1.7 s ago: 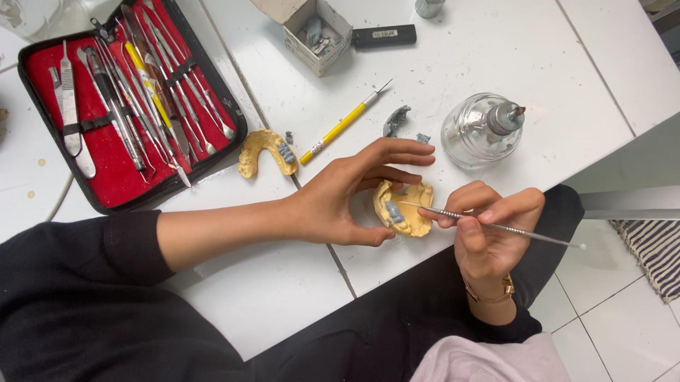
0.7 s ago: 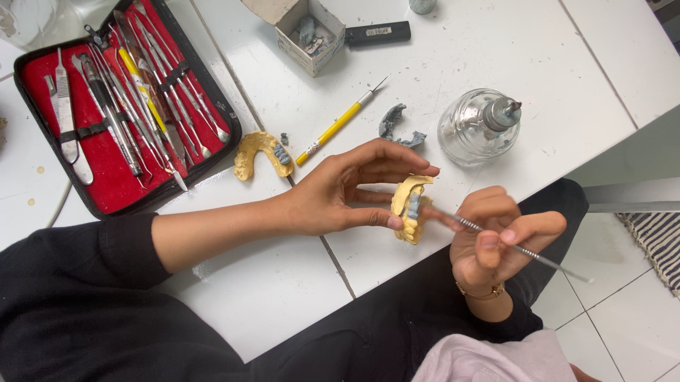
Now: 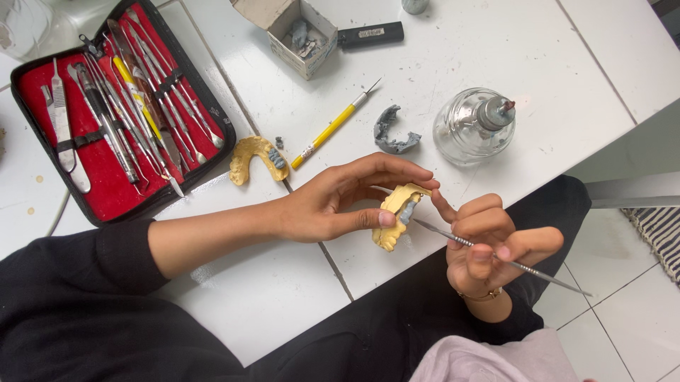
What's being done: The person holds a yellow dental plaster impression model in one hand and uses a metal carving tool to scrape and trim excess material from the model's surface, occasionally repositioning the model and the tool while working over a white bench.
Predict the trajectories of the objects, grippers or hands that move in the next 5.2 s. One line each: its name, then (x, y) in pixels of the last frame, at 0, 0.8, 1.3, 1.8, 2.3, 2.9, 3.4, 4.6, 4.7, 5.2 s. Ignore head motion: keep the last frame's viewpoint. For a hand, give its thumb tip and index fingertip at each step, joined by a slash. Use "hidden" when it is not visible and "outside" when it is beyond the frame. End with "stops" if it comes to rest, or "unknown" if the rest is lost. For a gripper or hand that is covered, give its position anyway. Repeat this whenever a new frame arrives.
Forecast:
yellow dental plaster model: (397, 214) (403, 202) (405, 203) (407, 202) (402, 201) (401, 201) (401, 201) (396, 197) stops
left hand: (393, 226)/(428, 173) (399, 209)/(433, 164) stops

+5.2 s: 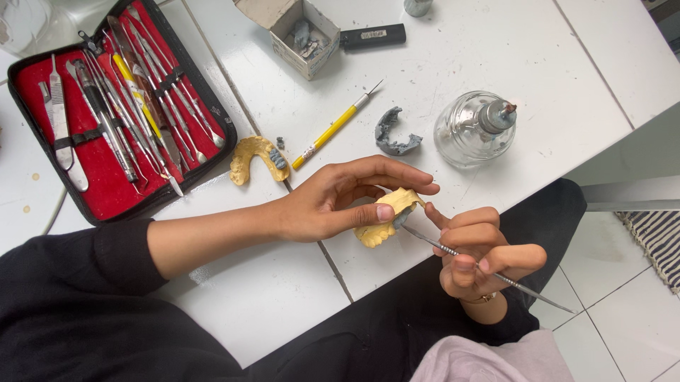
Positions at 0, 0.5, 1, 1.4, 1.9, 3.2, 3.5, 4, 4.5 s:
yellow dental plaster model: (387, 215) (398, 203) (429, 194) (470, 168) (519, 140) (606, 328) outside outside outside
metal carving tool: (486, 268) (495, 253) (529, 247) (578, 213) (604, 186) outside outside outside outside
left hand: (392, 216)/(424, 181) (406, 197)/(437, 168) (446, 188)/(475, 160) (487, 135)/(519, 128) (542, 100)/(573, 96) (635, 350)/outside outside outside outside
right hand: (460, 256)/(489, 250) (470, 241)/(499, 237) (500, 228)/(530, 228) (551, 195)/(576, 195) (564, 164)/(613, 165) outside outside outside outside

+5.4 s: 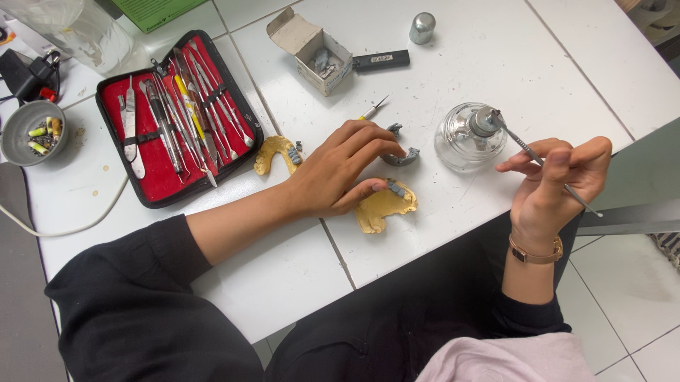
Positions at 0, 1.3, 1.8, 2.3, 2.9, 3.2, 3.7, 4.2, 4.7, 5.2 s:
yellow dental plaster model: (385, 204) (385, 204) (385, 204) (385, 204) (385, 204) (385, 204) (385, 204) (385, 204) (385, 204) (396, 182)
metal carving tool: (547, 167) (451, 233) (444, 225) (437, 216) (440, 217) (438, 216) (431, 227) (449, 231) (472, 204) (490, 201)
curved gray wax piece: (397, 154) (404, 157) (400, 157) (397, 155) (400, 157) (398, 155) (396, 164) (407, 141) stops
left hand: (388, 185)/(397, 155) (395, 190)/(396, 172) (391, 189)/(392, 172) (387, 184)/(388, 169) (389, 185)/(389, 171) (387, 184)/(388, 169) (382, 193)/(384, 176) (390, 189)/(388, 170) (390, 231)/(395, 153) (389, 227)/(399, 156)
right hand: (560, 152)/(563, 160) (436, 210)/(455, 224) (426, 203)/(443, 216) (418, 199)/(435, 212) (423, 201)/(439, 214) (421, 200)/(438, 212) (418, 206)/(433, 221) (429, 206)/(447, 220) (457, 190)/(475, 192) (470, 194)/(483, 185)

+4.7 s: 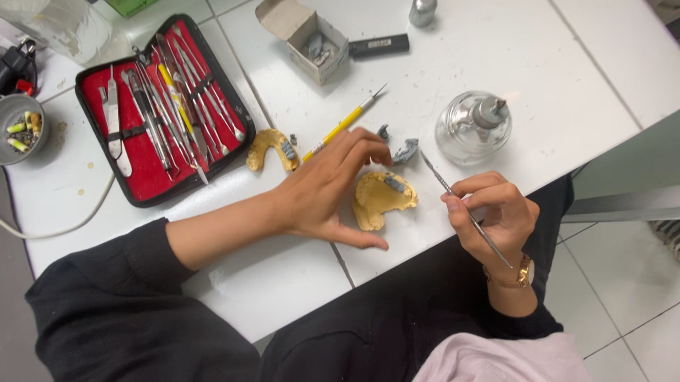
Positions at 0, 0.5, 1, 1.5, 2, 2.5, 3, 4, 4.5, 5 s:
yellow dental plaster model: (382, 197) (385, 190) (379, 182) (377, 170) (384, 174) (385, 186) (385, 190) (391, 188) stops
metal carving tool: (465, 209) (482, 208) (481, 196) (491, 194) (507, 211) (491, 216) (488, 222) (495, 225) stops
left hand: (380, 241)/(383, 160) (379, 236)/(387, 163) (378, 221)/(394, 156) (378, 213)/(403, 142) (387, 206)/(398, 144) (385, 231)/(399, 159) (383, 241)/(399, 163) (392, 239)/(404, 163) stops
right hand: (450, 195)/(468, 197) (463, 200)/(476, 191) (464, 196)/(468, 184) (483, 192)/(482, 184) (484, 190)/(514, 191) (455, 199)/(478, 197) (445, 207)/(469, 205) (451, 207)/(477, 205) (451, 207)/(478, 204) (453, 201)/(481, 199)

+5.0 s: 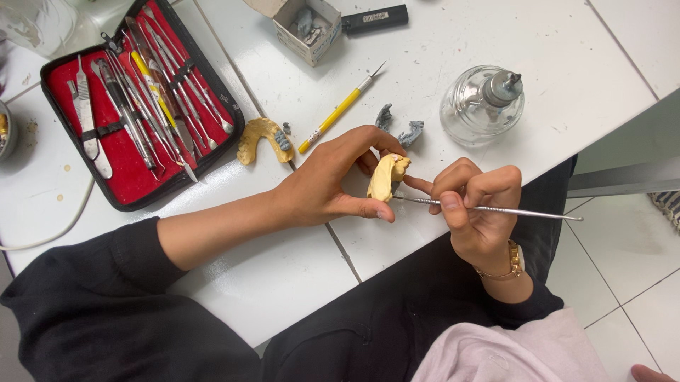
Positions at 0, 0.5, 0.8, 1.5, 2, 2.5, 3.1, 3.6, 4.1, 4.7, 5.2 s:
metal carving tool: (487, 208) (486, 208) (485, 207) (484, 209) (485, 209) (485, 210) (486, 213) (488, 209) (483, 214) (636, 114) (575, 120)
left hand: (391, 227)/(399, 153) (391, 226)/(401, 152) (392, 225)/(401, 150) (393, 222)/(402, 151) (395, 220)/(402, 148) (393, 221)/(402, 148) (395, 217)/(405, 148) (394, 213)/(404, 146) (392, 209)/(400, 147) (384, 198)/(390, 148) (384, 203)/(390, 150)
right hand: (444, 190)/(470, 187) (448, 188)/(472, 187) (447, 188)/(471, 187) (444, 193)/(470, 192) (446, 192)/(470, 190) (446, 194)/(469, 193) (447, 197)/(470, 193) (451, 192)/(475, 188) (449, 195)/(472, 193) (626, 98)/(648, 105) (565, 115)/(589, 119)

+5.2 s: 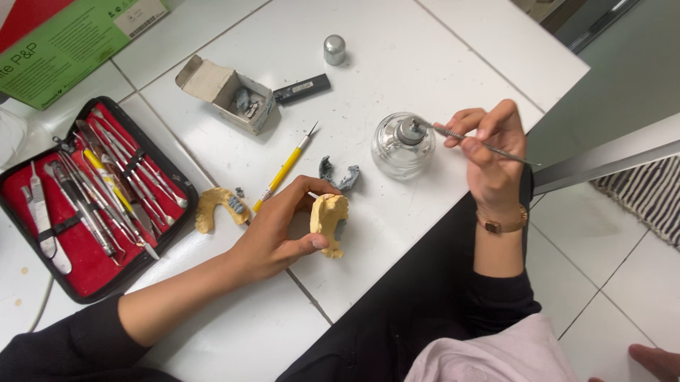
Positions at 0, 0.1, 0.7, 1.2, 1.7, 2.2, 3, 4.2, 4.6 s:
yellow dental plaster model: (329, 222) (330, 220) (330, 225) (330, 224) (333, 213) (337, 213) (326, 190) (321, 200) (319, 235)
metal carving tool: (476, 142) (478, 140) (471, 138) (477, 137) (481, 135) (490, 138) (421, 237) (425, 213) (424, 257)
left hand: (329, 243)/(333, 193) (331, 240)/(334, 192) (327, 246)/(330, 197) (327, 244)/(330, 195) (335, 232)/(338, 186) (341, 236)/(350, 187) (328, 192)/(342, 163) (322, 201)/(336, 170) (320, 241)/(332, 205)
right hand: (466, 139)/(486, 139) (468, 133)/(487, 134) (461, 142)/(480, 134) (466, 137)/(482, 130) (474, 135)/(490, 130) (479, 136)/(503, 126) (401, 229)/(415, 230) (408, 203)/(426, 203) (404, 240)/(417, 241)

